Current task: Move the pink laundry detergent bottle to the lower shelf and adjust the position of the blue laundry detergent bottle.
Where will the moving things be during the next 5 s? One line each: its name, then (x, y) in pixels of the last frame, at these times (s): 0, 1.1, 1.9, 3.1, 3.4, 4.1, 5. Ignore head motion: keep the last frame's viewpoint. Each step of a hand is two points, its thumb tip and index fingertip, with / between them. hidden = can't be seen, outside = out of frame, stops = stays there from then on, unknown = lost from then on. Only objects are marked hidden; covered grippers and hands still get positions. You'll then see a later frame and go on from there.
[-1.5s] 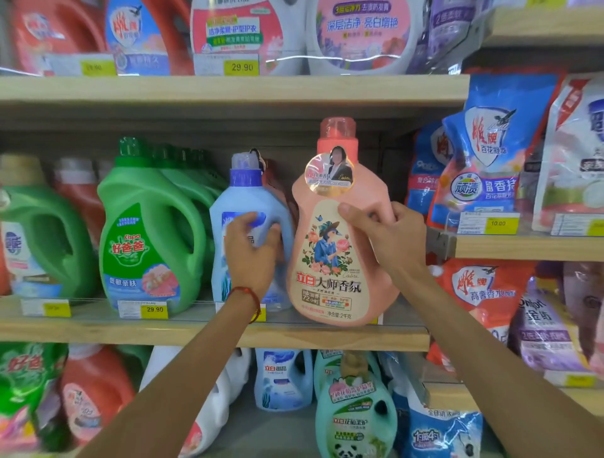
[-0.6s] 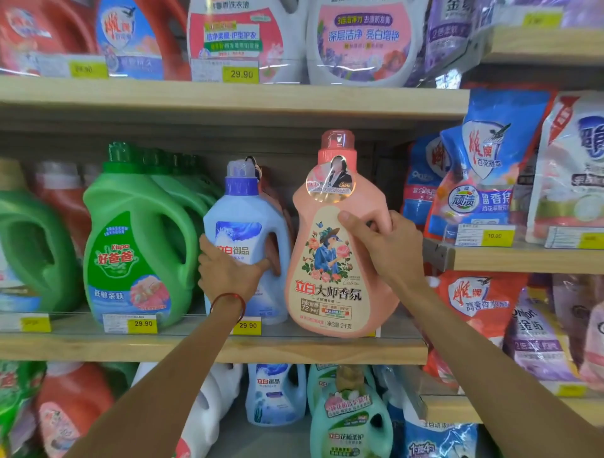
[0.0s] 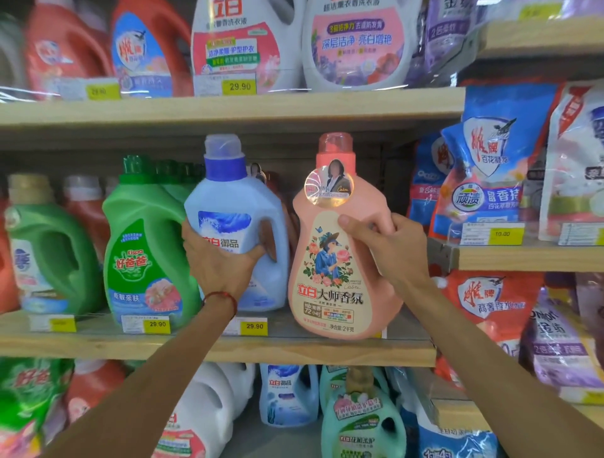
pink detergent bottle: (342, 254) (257, 244) (258, 257) (276, 280) stops
light blue detergent bottle: (236, 236) (141, 276) (162, 278) (200, 420) outside (240, 426) (268, 419)
left hand: (268, 241)/(195, 220) (172, 280)/(97, 253) (191, 281)/(124, 260) (181, 456)/(168, 381) outside/(182, 441) (235, 456)/(212, 397) (264, 446)/(247, 404)
right hand: (344, 218)/(365, 235) (254, 220)/(277, 233) (264, 239)/(280, 225) (260, 374)/(246, 386) (271, 450)/(268, 446) (283, 424)/(284, 396) (300, 419)/(303, 406)

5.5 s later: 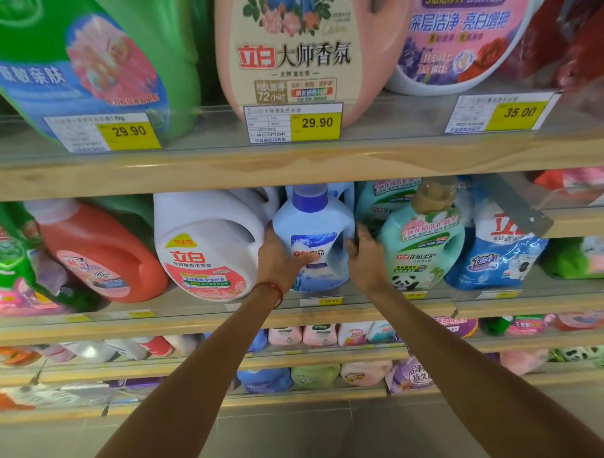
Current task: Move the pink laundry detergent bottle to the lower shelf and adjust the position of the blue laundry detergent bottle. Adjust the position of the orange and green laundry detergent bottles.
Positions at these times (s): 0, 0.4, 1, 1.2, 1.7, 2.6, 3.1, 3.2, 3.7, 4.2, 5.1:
orange detergent bottle: (102, 255) (102, 255) (102, 255) (102, 255) (102, 255) (102, 255) (102, 255) (102, 255) (102, 255) (96, 259) (54, 274)
left hand: (317, 257)/(286, 229) (311, 263)/(292, 249) (309, 264)/(292, 253) (312, 264)/(295, 253) (316, 271)/(294, 248) (163, 408)/(143, 388) (19, 377)/(9, 352) (19, 366)/(10, 341) (38, 312)/(37, 300) (43, 300)/(38, 290) (28, 305)/(30, 271)
right hand: (348, 237)/(351, 228) (346, 248)/(351, 244) (356, 254)/(354, 243) (352, 259)/(357, 238) (352, 272)/(360, 247) (221, 388)/(236, 365) (70, 361)/(98, 344) (67, 347)/(92, 331) (88, 267)/(127, 229) (80, 271)/(114, 234) (41, 306)/(49, 254)

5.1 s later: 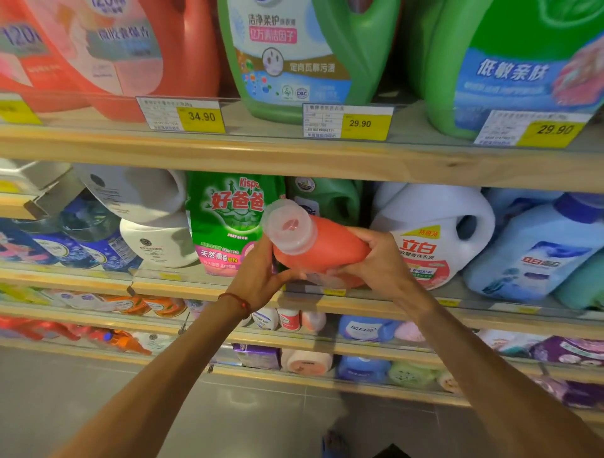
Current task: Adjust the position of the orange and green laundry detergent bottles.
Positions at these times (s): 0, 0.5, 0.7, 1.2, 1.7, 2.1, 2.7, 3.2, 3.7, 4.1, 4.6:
orange detergent bottle: (319, 247) (307, 259) (308, 262) (388, 205) (536, 47) outside outside outside outside outside outside
green detergent bottle with gold cap: (307, 47) (307, 47) (307, 47) (307, 47) (307, 47) (307, 47) outside outside outside outside outside
left hand: (310, 273)/(289, 241) (284, 263)/(259, 218) (282, 254)/(258, 209) (366, 175)/(334, 125) outside outside outside outside outside outside outside
right hand: (324, 275)/(330, 229) (315, 270)/(323, 221) (312, 252)/(331, 209) (409, 185)/(442, 162) outside unknown

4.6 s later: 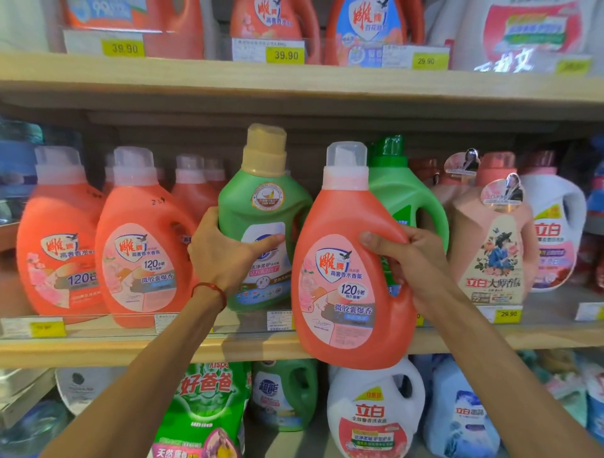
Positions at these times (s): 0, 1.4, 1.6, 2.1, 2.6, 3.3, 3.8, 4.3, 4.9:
orange detergent bottle: (353, 272) (302, 251) (287, 227) (276, 244) (278, 247) (275, 277) stops
green detergent bottle with gold cap: (262, 231) (149, 254) (149, 253) (150, 254) (149, 252) (134, 258) (145, 254) (206, 332) (289, 450)
left hand: (283, 234)/(239, 218) (169, 241)/(107, 233) (170, 241)/(106, 230) (169, 241)/(107, 229) (168, 242)/(112, 224) (152, 256)/(92, 227) (133, 269)/(94, 225) (184, 349)/(172, 293) outside/(255, 428)
right hand: (361, 239)/(378, 245) (310, 219)/(322, 209) (288, 207)/(309, 191) (272, 227)/(284, 216) (280, 219)/(288, 222) (183, 228)/(192, 203) (199, 225)/(199, 207) (265, 297)/(264, 278) (344, 449)/(334, 424)

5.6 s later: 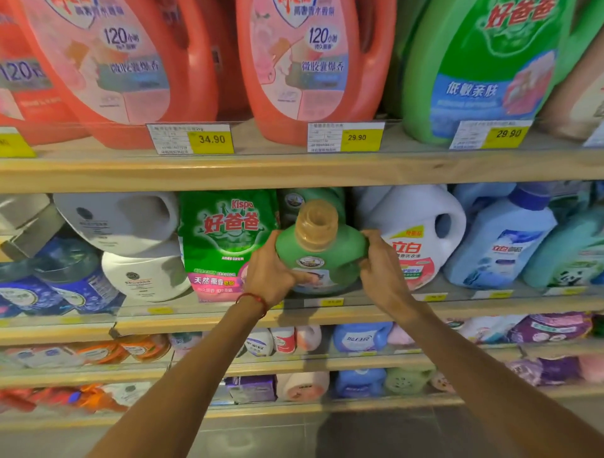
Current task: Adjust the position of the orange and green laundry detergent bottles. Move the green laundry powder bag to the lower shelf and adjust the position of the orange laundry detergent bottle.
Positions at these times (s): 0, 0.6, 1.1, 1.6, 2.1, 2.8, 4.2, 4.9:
green laundry powder bag: (227, 241) (227, 241) (227, 241) (227, 241) (229, 241) (235, 246) (232, 247) (422, 284)
left hand: (323, 280)/(290, 238) (320, 275)/(290, 247) (317, 261)/(287, 248) (297, 271)/(281, 245) (212, 279)/(192, 260) (210, 273)/(197, 250) (216, 288)/(204, 270) (376, 340)/(377, 306)
right hand: (372, 263)/(360, 238) (360, 249)/(354, 220) (346, 238)/(347, 214) (341, 256)/(338, 226) (259, 267)/(273, 241) (257, 262)/(268, 246) (249, 289)/(259, 278) (432, 350)/(437, 349)

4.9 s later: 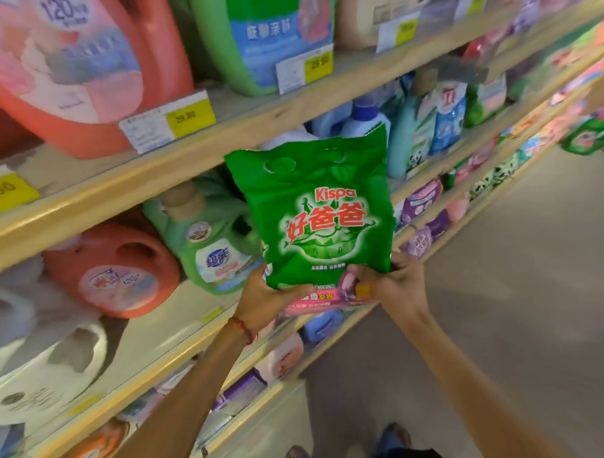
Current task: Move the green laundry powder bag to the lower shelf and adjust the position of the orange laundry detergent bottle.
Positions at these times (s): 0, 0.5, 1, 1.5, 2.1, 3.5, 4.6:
green laundry powder bag: (321, 222) (477, 199) (566, 166) outside outside (555, 139) (518, 147)
left hand: (310, 288)/(297, 260) (450, 266)/(444, 236) (536, 205)/(523, 195) (594, 168)/(588, 160) outside (567, 168)/(550, 163) (514, 163)/(506, 163)
right hand: (352, 268)/(355, 266) (503, 239)/(507, 241) (578, 198)/(566, 204) outside outside (572, 159)/(573, 151) (524, 160)/(524, 157)

